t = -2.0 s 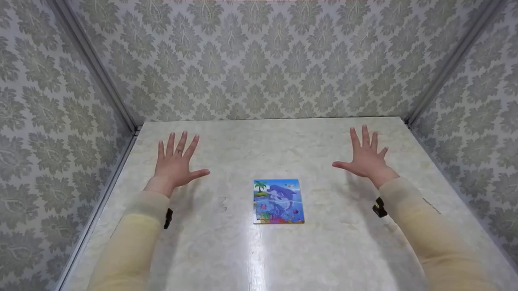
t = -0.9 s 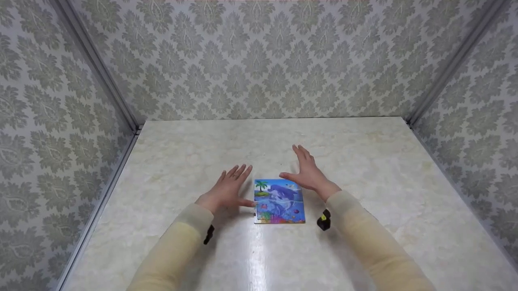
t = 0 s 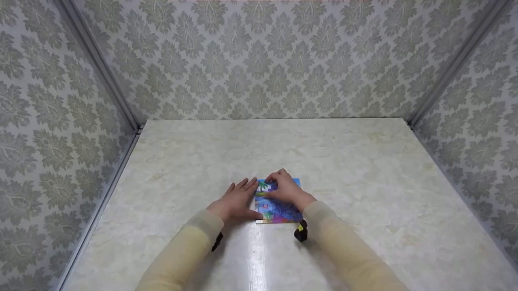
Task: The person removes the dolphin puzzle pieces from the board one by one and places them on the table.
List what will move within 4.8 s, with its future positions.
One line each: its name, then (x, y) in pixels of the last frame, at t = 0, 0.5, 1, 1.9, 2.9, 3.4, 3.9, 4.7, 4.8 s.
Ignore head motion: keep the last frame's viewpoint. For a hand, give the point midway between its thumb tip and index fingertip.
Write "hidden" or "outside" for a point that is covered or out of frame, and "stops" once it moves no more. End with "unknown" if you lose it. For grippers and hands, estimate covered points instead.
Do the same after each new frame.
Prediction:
palm tree puzzle piece: (264, 188) (264, 187) (265, 187) (268, 183) (316, 166) stops
right hand: (260, 187) (260, 187) (260, 186) (263, 179) (312, 164) (313, 165) (314, 163) (300, 160) (295, 162)

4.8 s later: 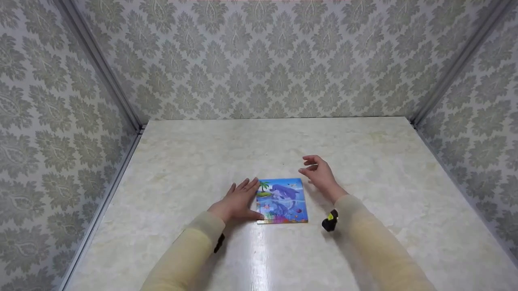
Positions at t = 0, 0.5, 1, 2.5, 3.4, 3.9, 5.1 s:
dolphin head puzzle piece: (280, 187) (280, 187) (280, 187) (281, 185) (329, 165) (341, 167) (337, 170)
right hand: (297, 162) (280, 177) (275, 185) (277, 186) (324, 161) (337, 163) (334, 160)

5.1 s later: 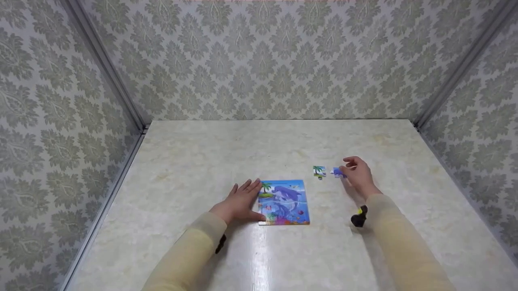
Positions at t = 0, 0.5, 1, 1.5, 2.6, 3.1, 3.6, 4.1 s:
sky and dolphin back puzzle piece: (297, 188) (297, 188) (297, 188) (297, 188) (297, 182) (323, 174) (351, 169) (362, 172)
right hand: (337, 162) (318, 163) (296, 176) (289, 187) (291, 180) (317, 172) (346, 167) (357, 169)

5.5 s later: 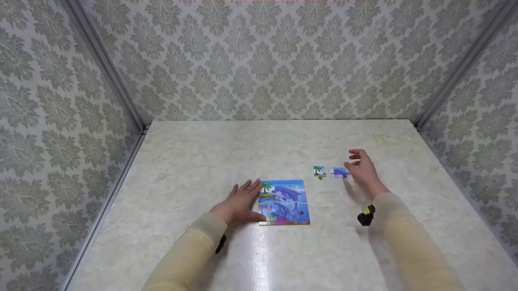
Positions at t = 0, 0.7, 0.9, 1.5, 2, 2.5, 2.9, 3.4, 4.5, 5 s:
island shore and water puzzle piece: (267, 203) (267, 203) (267, 203) (267, 203) (269, 201) (268, 198) (269, 197) (282, 186) (325, 190) (324, 190)
right hand: (341, 155) (299, 164) (287, 173) (267, 197) (266, 199) (267, 196) (268, 192) (280, 183) (322, 184) (322, 182)

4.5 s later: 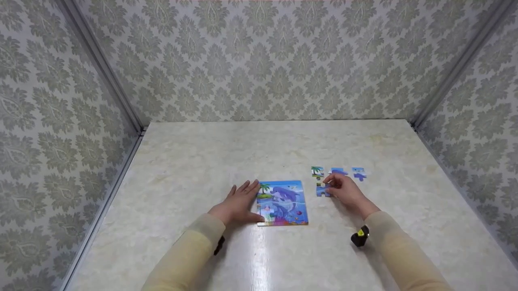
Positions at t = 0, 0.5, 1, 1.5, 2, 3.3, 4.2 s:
dolphin belly puzzle piece: (282, 203) (282, 203) (282, 203) (282, 203) (282, 203) (280, 195) (302, 190)
right hand: (320, 185) (320, 182) (321, 178) (310, 176) (289, 183) (273, 197) (294, 187)

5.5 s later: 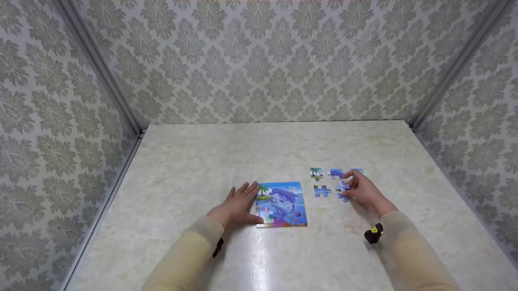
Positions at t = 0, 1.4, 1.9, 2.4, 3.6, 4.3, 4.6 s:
dolphin tail and water puzzle piece: (296, 204) (296, 204) (296, 204) (298, 203) (305, 196) (339, 185) (356, 184)
right hand: (338, 183) (312, 184) (293, 195) (290, 201) (299, 194) (335, 183) (351, 181)

